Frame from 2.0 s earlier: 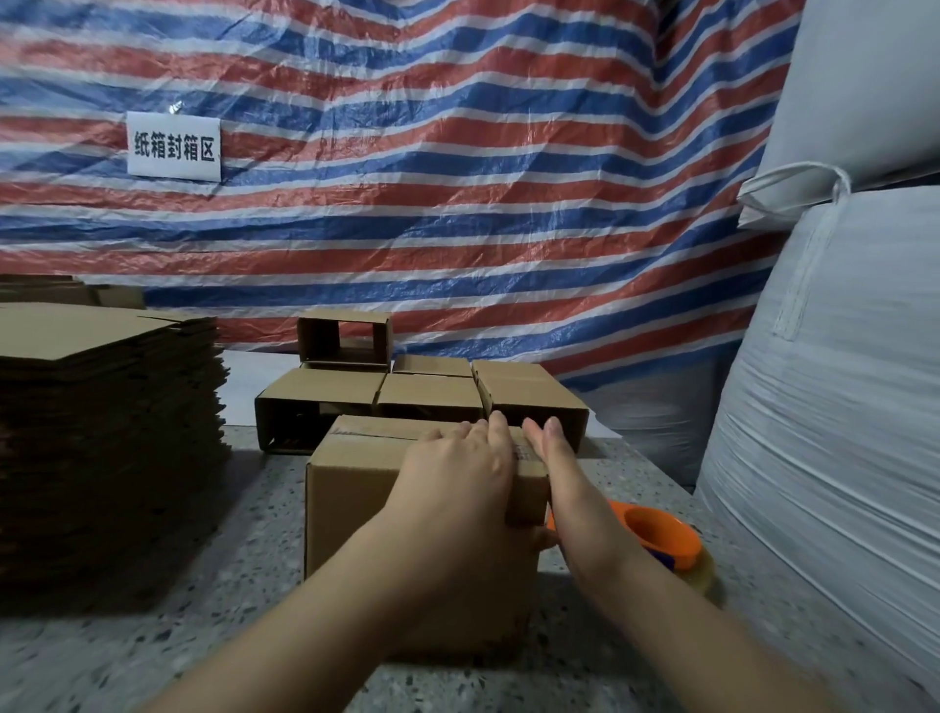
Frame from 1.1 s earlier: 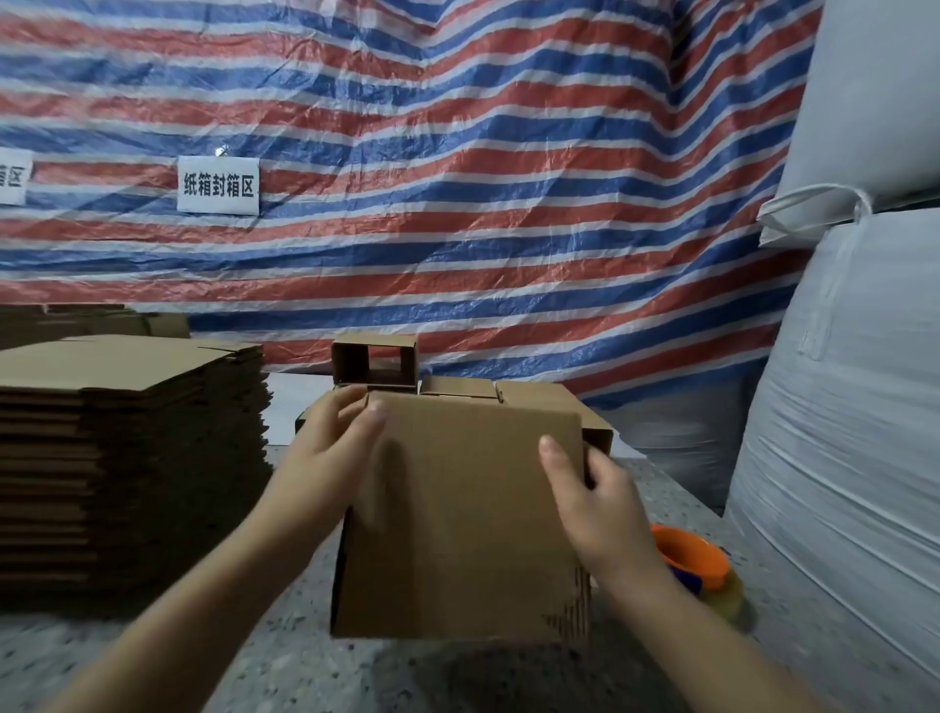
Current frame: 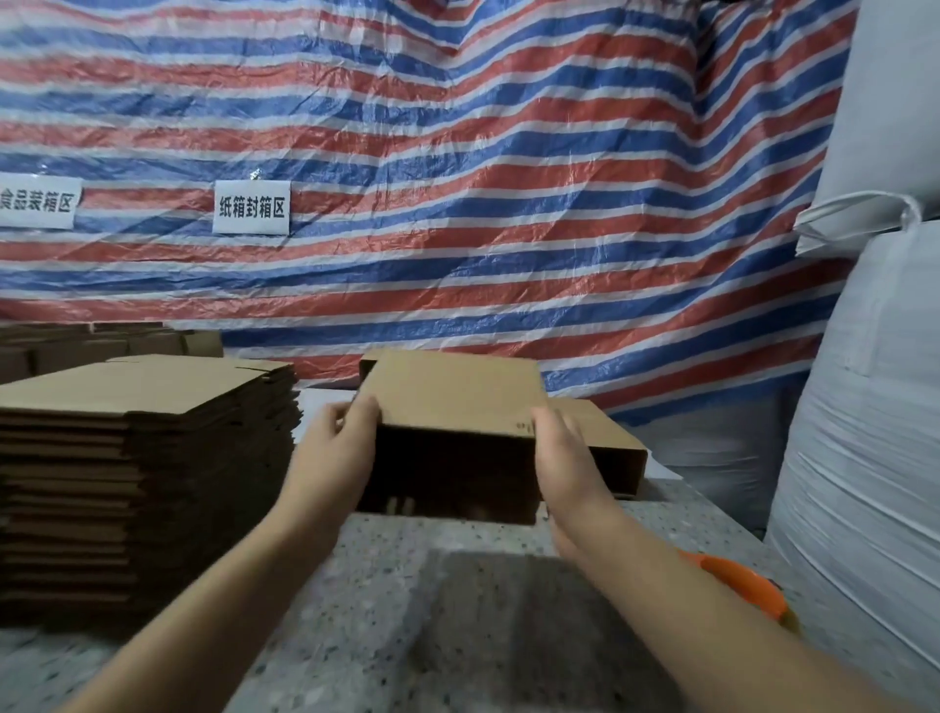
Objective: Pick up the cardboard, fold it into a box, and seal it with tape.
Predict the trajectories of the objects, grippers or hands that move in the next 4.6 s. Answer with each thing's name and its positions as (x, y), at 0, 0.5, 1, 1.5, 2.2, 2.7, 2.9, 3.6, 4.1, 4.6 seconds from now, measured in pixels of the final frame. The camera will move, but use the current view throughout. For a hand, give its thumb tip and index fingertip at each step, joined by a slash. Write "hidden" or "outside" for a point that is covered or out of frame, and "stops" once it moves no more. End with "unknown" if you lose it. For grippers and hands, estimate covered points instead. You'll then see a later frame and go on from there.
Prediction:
brown cardboard box: (451, 434) (399, 362) (394, 395) (398, 391) (387, 386) stops
brown cardboard box: (139, 382) (139, 382) (139, 382) (139, 382) (139, 382) (148, 389) (143, 389) (292, 290) (476, 349) (507, 457)
left hand: (364, 394)/(370, 406) (340, 320)/(344, 342) (342, 360)/(342, 373) (353, 348)/(333, 353) (344, 339)/(311, 402) (235, 423)/(210, 409) (217, 415)/(210, 413) (311, 179)/(267, 223) (403, 162)/(389, 204) (422, 326)/(401, 354)
right hand: (529, 412)/(518, 411) (448, 324)/(441, 341) (434, 370)/(428, 380) (445, 343)/(445, 366) (500, 336)/(487, 366) (498, 361)/(496, 398) (491, 374)/(492, 413) (500, 295)/(498, 348) (620, 200)/(601, 233) (628, 326)/(613, 353)

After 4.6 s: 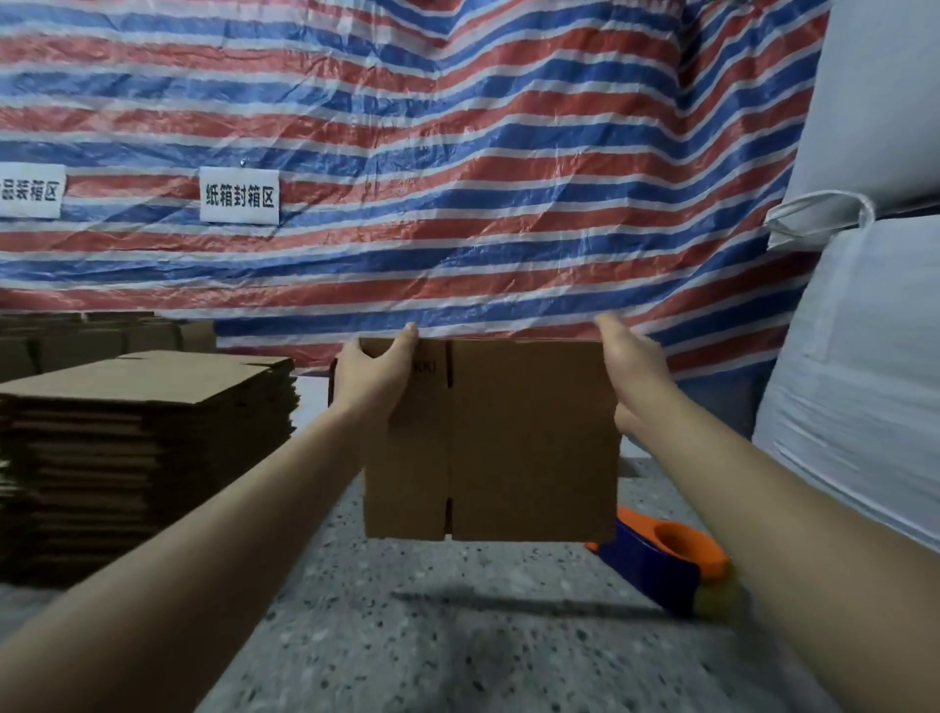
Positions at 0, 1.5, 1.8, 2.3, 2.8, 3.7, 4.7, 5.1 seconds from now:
brown cardboard box: (491, 438) (490, 515) (496, 495) (493, 534) (490, 535) stops
left hand: (412, 319)/(392, 344) (419, 398)/(386, 413) (414, 370)/(436, 389) (408, 405)/(445, 439) (417, 422)/(449, 442) (427, 454)/(445, 479) (419, 451)/(435, 459) (418, 457)/(422, 437)
right hand: (595, 318)/(582, 342) (588, 407)/(548, 436) (598, 391)/(553, 410) (613, 416)/(552, 450) (591, 431)/(537, 445) (600, 440)/(541, 456) (557, 452)/(531, 470) (562, 435)/(523, 458)

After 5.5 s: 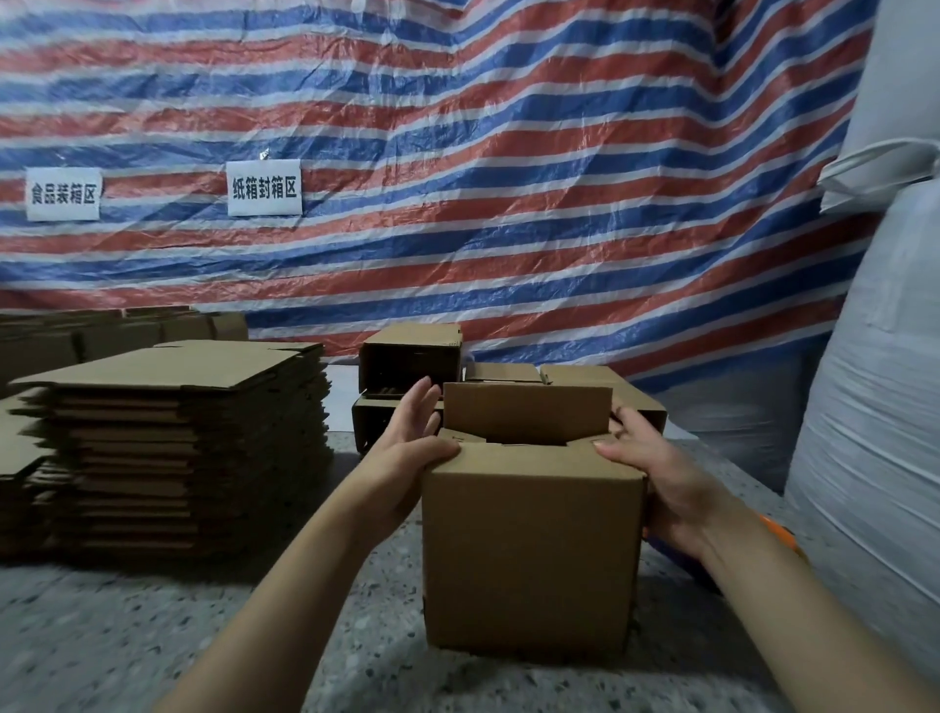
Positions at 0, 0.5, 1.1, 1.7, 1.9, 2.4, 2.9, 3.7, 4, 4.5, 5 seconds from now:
orange and blue tape dispenser: (727, 551) (727, 551) (727, 551) (714, 545) (709, 543) (700, 529) (623, 337) (566, 371) (559, 373) (595, 384) (553, 388)
left hand: (462, 446)/(436, 373) (458, 442)/(472, 437) (551, 442)/(560, 427) (549, 441)/(559, 426) (552, 440)/(560, 426) (557, 446)/(561, 426) (556, 441)/(564, 431) (480, 362)/(504, 381) (478, 377)/(490, 381) (430, 375)/(439, 384) (412, 425)/(410, 452)
right hand: (589, 442)/(578, 395) (594, 444)/(584, 442) (592, 439)/(583, 443) (658, 512)/(699, 477) (658, 511)/(706, 495) (664, 514)/(702, 540) (616, 252)/(612, 313) (545, 324)/(561, 360) (541, 322)/(557, 359) (557, 341)/(589, 370) (508, 370)/(560, 381)

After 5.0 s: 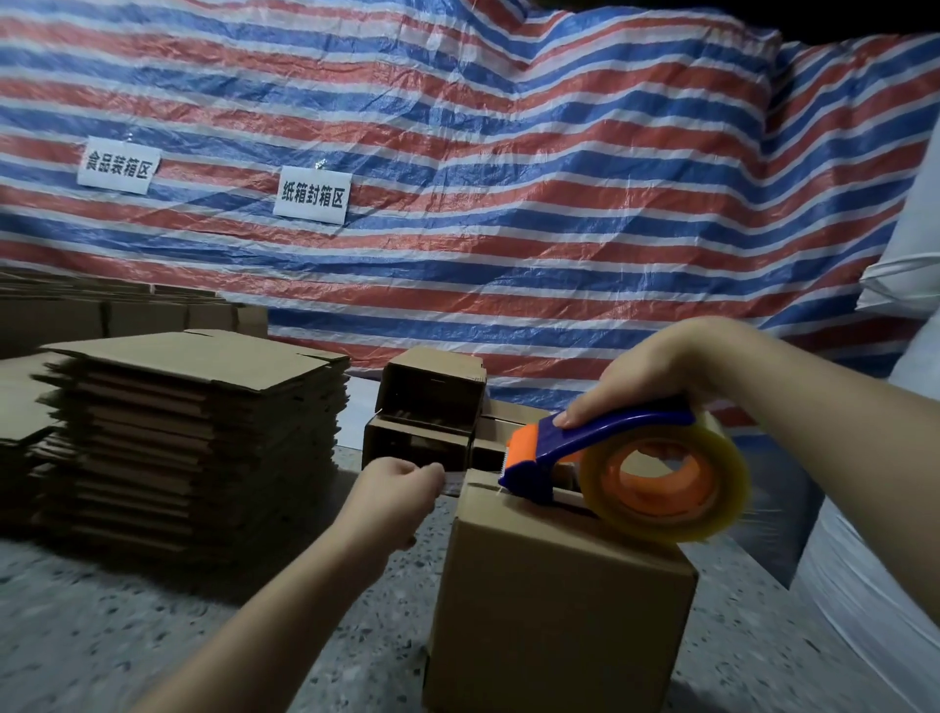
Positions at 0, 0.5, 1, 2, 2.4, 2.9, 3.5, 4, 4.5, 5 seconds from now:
brown cardboard box: (560, 595) (558, 601) (560, 605) (564, 603) (568, 603) (577, 610) (579, 609) (565, 606) (573, 600) (564, 607)
orange and blue tape dispenser: (634, 468) (623, 468) (623, 474) (631, 470) (722, 481) (734, 491) (820, 524) (832, 527) (882, 560) outside
left hand: (439, 463)/(434, 491) (457, 492)/(459, 512) (453, 490)/(455, 521) (487, 469)/(483, 509) (491, 470)/(484, 515) (619, 573)/(563, 484) (612, 585)/(563, 490) (676, 611)/(622, 496) (691, 611)/(643, 484) (715, 623)/(680, 515)
right hand: (555, 425)/(603, 445) (553, 430)/(595, 454) (549, 430)/(587, 457) (553, 433)/(594, 456) (638, 451)/(676, 468) (634, 461)/(672, 476) (709, 482)/(744, 501) (720, 477)/(749, 501) (758, 520)/(787, 538) (810, 527)/(832, 543)

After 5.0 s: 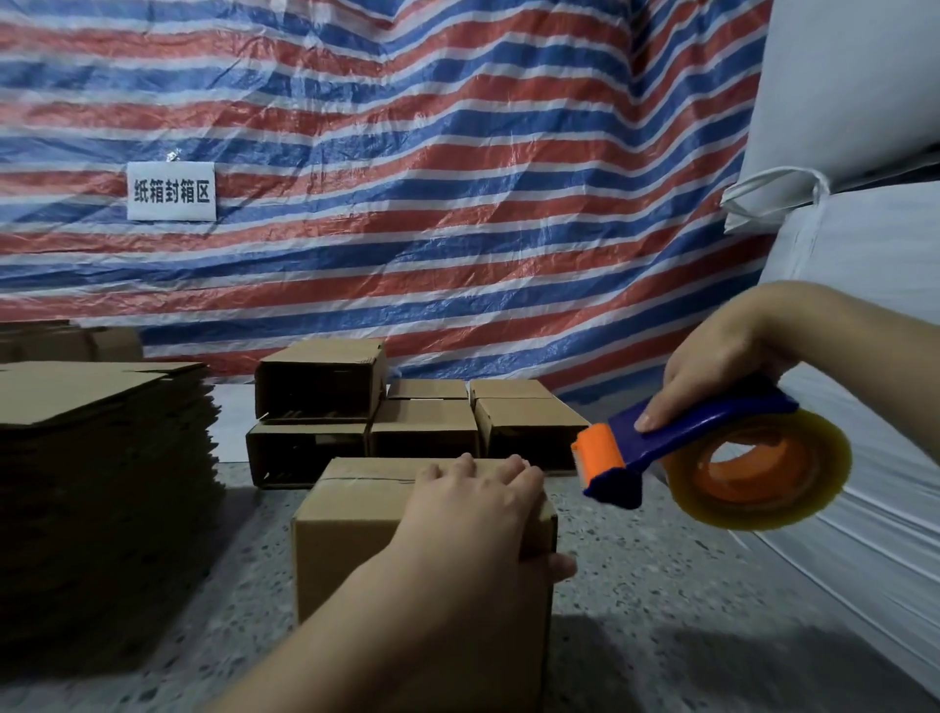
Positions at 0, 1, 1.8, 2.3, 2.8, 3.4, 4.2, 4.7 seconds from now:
brown cardboard box: (425, 584) (427, 575) (424, 565) (433, 569) (418, 522) (420, 586) (449, 334) (428, 372)
orange and blue tape dispenser: (723, 456) (645, 583) stops
left hand: (576, 558)/(545, 459) (573, 555)/(549, 454) (562, 581)/(540, 434) (530, 508)/(509, 395) (306, 454)/(322, 457) (301, 539)/(314, 571) (394, 327)/(408, 324) (396, 364)/(393, 358)
right hand: (643, 444)/(684, 453) (596, 433)/(587, 505) (558, 464)/(544, 487) (540, 510)/(509, 515) (492, 463)/(493, 508) (512, 557)/(518, 547) (483, 312)/(488, 326) (455, 347)/(459, 363)

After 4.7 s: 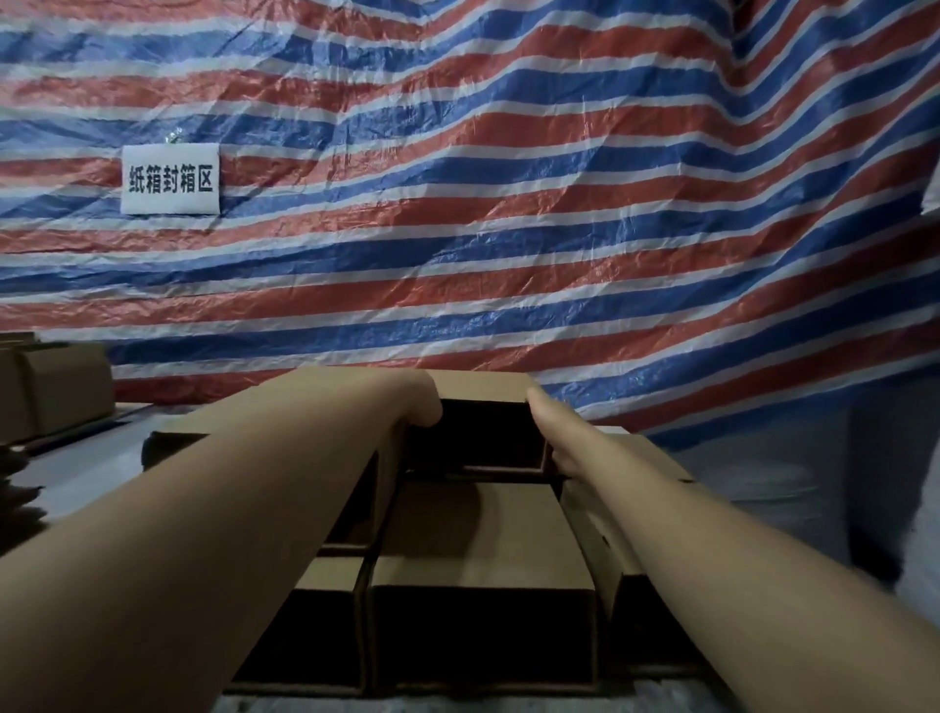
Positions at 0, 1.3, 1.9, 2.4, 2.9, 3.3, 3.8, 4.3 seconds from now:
brown cardboard box: (477, 422) (470, 442) stops
brown cardboard box: outside outside outside (44, 342) (411, 397) (502, 566) (505, 704) (514, 705)

